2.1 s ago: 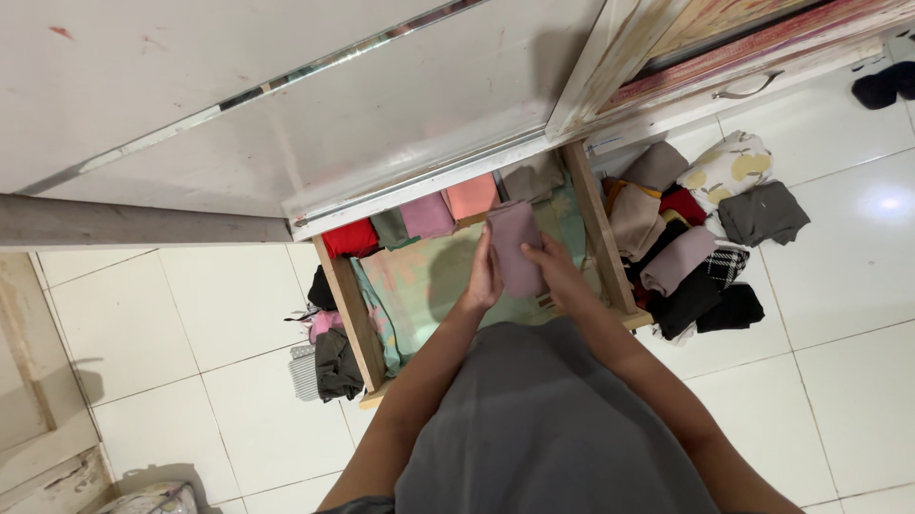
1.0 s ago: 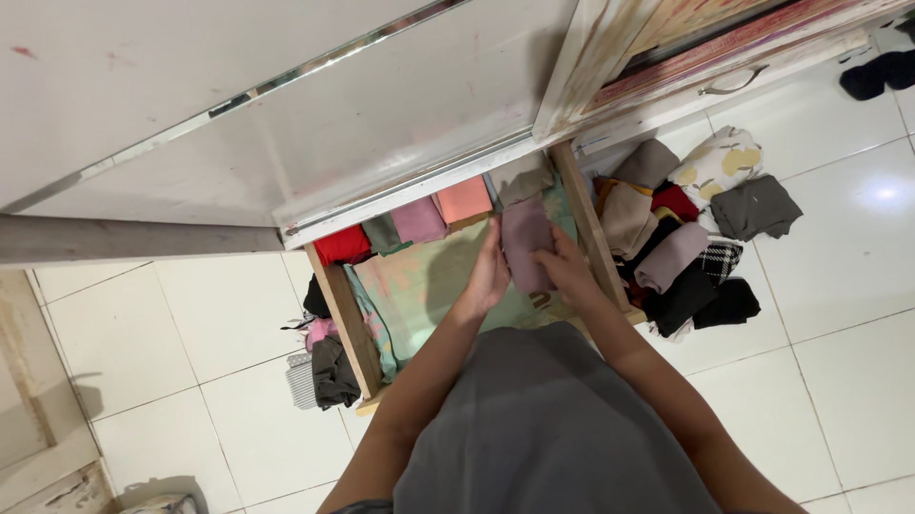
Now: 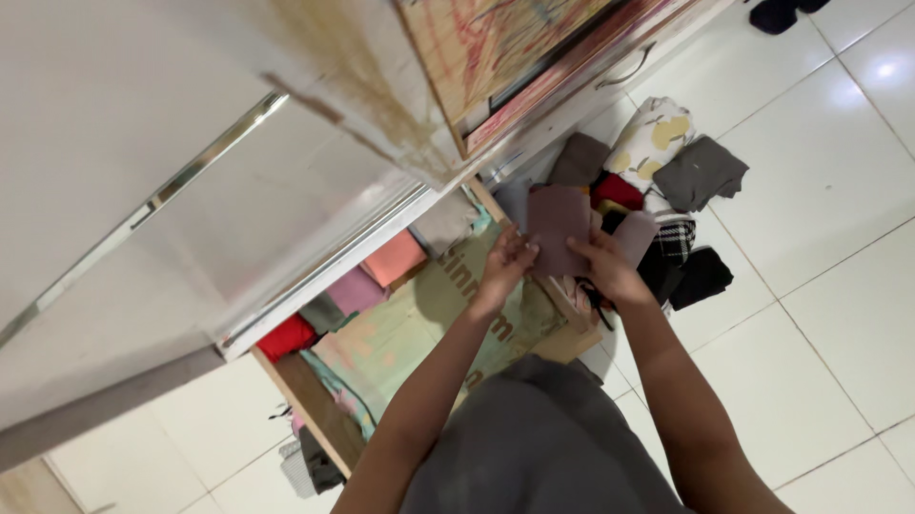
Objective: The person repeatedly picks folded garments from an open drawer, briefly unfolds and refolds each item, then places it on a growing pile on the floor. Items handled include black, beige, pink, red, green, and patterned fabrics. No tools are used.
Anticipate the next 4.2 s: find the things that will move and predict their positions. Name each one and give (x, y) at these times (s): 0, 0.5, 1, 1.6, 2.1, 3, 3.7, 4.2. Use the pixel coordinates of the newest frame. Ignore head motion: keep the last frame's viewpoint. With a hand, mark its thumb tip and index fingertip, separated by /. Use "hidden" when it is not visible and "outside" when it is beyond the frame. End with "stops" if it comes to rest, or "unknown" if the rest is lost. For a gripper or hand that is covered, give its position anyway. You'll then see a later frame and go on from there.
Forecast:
mauve folded garment: (559, 228) (587, 153) (577, 153) (582, 168) stops
pink folded garment: (355, 291) (355, 291) (355, 291) (355, 291) (355, 291) (355, 291) (368, 314) (361, 322)
left hand: (532, 247)/(517, 225) (549, 243)/(541, 221) (546, 230)/(538, 211) (547, 255)/(541, 233) (483, 307)/(477, 287) (355, 343)/(346, 331) (360, 322)/(361, 323) (362, 337)/(357, 325)
right hand: (574, 240)/(568, 227) (596, 157)/(596, 152) (573, 167)/(603, 152) (588, 175)/(611, 159) (548, 226)/(559, 209) (416, 326)/(414, 295) (382, 325)/(382, 298) (351, 325)/(363, 312)

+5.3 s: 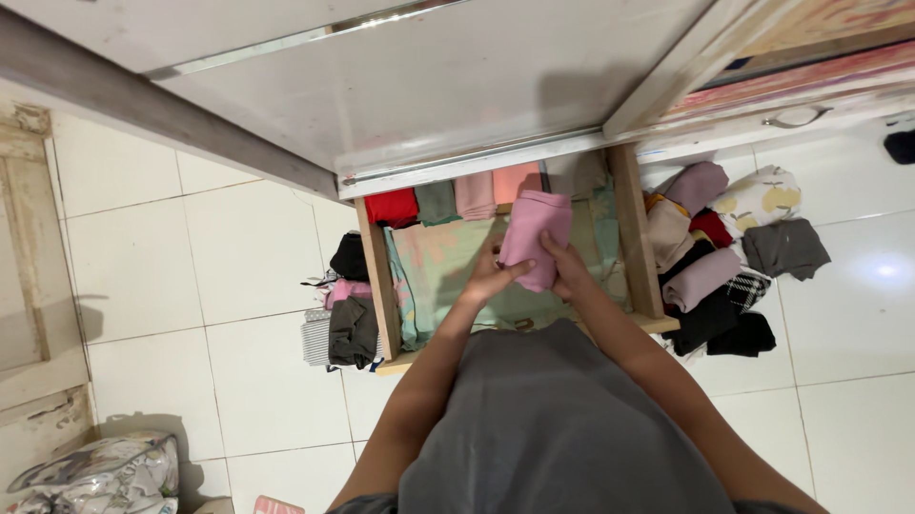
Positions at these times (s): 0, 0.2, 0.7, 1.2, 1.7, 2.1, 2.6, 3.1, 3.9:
pink folded garment: (536, 237) (550, 238) (593, 238) (652, 249) (721, 249) (678, 232) (677, 230) (677, 246) (677, 246)
left hand: (533, 259)/(512, 232) (544, 262)/(540, 239) (586, 259)/(584, 237) (652, 269)/(642, 247) (668, 302)/(668, 256) (651, 315)/(662, 263) (644, 314)/(660, 264) (635, 312)/(635, 260) (550, 272)/(539, 243)
right hand: (546, 232)/(532, 229) (564, 231)/(547, 228) (613, 236)/(595, 230) (664, 262)/(664, 249) (733, 255)/(739, 245) (695, 232)/(698, 224) (683, 231)/(727, 221) (712, 235)/(759, 217) (568, 240)/(573, 210)

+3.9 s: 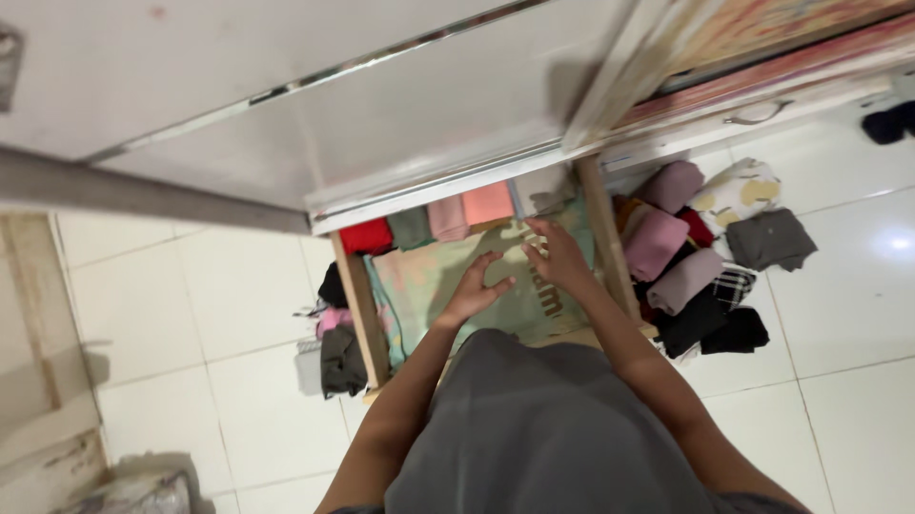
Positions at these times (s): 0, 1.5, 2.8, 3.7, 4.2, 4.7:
bright red folded garment: (366, 236) (355, 261) (379, 279) (496, 262) (560, 267) (642, 269)
left hand: (512, 281)/(501, 254) (367, 305)/(369, 296) (380, 301)/(357, 293) (474, 258)/(484, 253) (523, 249)/(538, 254) (560, 255)/(571, 258)
right hand: (524, 249)/(527, 220) (373, 254)/(374, 253) (406, 289)/(405, 279) (506, 282)/(508, 259) (570, 288)/(569, 263) (647, 289)/(643, 272)

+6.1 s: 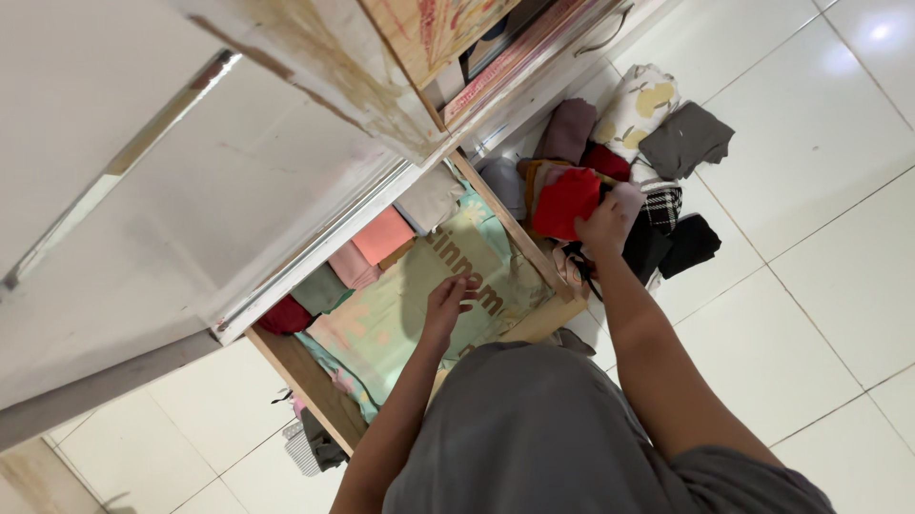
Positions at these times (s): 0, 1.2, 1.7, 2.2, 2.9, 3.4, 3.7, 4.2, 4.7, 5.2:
bright red folded garment: (566, 203) (575, 229) stops
maroon folded garment: (284, 316) (284, 316) (284, 316) (284, 316) (296, 357) (300, 362) (299, 367) (335, 383) (374, 371) (383, 356)
left hand: (461, 281)/(471, 276) (368, 372)/(378, 359) (360, 418)/(368, 403) (331, 440)/(340, 425) (319, 460)/(328, 443) (327, 452)/(336, 437) (321, 423)/(333, 404) (321, 388)/(326, 368) (353, 373)/(378, 350) (388, 366)/(380, 340)
right hand: (577, 220)/(609, 192) (415, 345)/(401, 321) (378, 395)/(361, 378) (330, 362)/(325, 347) (291, 346)/(306, 336) (307, 359)/(300, 342) (323, 365)/(306, 345) (367, 392)/(344, 360) (411, 389)/(389, 344) (404, 394)/(366, 323)

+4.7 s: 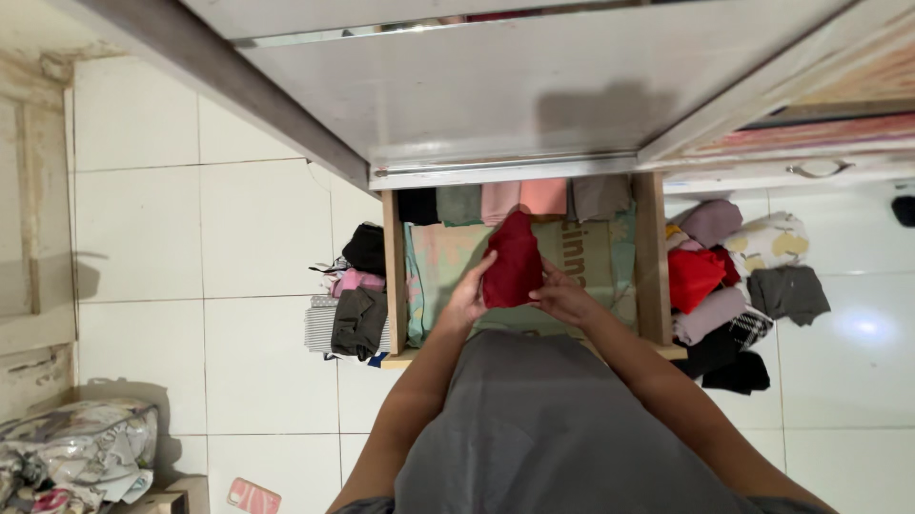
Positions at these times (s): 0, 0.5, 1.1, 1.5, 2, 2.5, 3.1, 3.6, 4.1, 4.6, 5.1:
maroon folded garment: (512, 261) (548, 251) (547, 261) (573, 243) (602, 244) (676, 266) (725, 358) (695, 340) (698, 345) (701, 353) (701, 353)
left hand: (493, 251)/(509, 250) (542, 262)/(543, 239) (553, 227)/(542, 203) (554, 209)/(575, 215) (606, 234)/(604, 229) (691, 270)/(682, 251) (683, 303)/(681, 287) (673, 301)/(670, 287) (673, 299)/(669, 286) (639, 276)/(638, 265) (592, 250)/(589, 238)
right hand: (531, 295)/(525, 251) (557, 288)/(586, 212) (558, 268)/(551, 237) (583, 250)/(586, 223) (618, 260)/(633, 239) (685, 290)/(693, 276) (733, 366)/(727, 362) (703, 342)/(693, 340) (700, 345)/(685, 364) (713, 342)/(702, 360) (727, 282)/(739, 290)

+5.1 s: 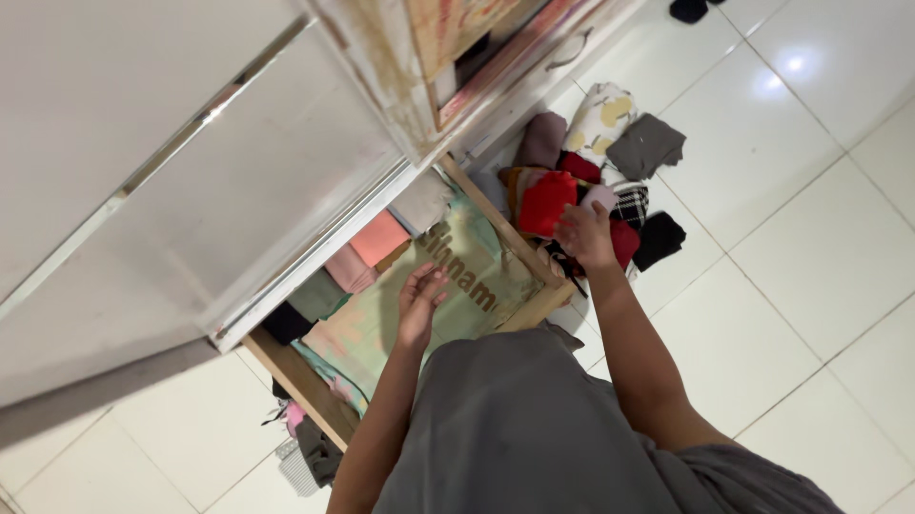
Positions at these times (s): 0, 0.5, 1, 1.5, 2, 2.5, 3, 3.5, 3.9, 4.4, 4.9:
gray-green folded garment: (317, 296) (317, 296) (317, 296) (317, 296) (317, 296) (333, 323) (329, 330) (332, 357) (358, 336) (406, 302) (460, 282)
left hand: (436, 277)/(433, 265) (397, 323)/(393, 311) (369, 395)/(365, 385) (351, 419)/(350, 411) (327, 364)/(328, 356) (317, 334)/(308, 325) (312, 331)/(315, 321) (316, 356)/(318, 340) (351, 339)/(343, 322) (397, 305)/(382, 282) (434, 269)/(424, 257)
right hand: (570, 208)/(592, 200) (473, 223)/(495, 192) (394, 321)/(396, 287) (370, 348)/(363, 331) (340, 320)/(341, 297) (332, 314)/(340, 298) (325, 339)/(321, 324) (347, 374)/(332, 349) (379, 358)/(372, 312) (423, 321)/(423, 300) (482, 296)/(482, 273)

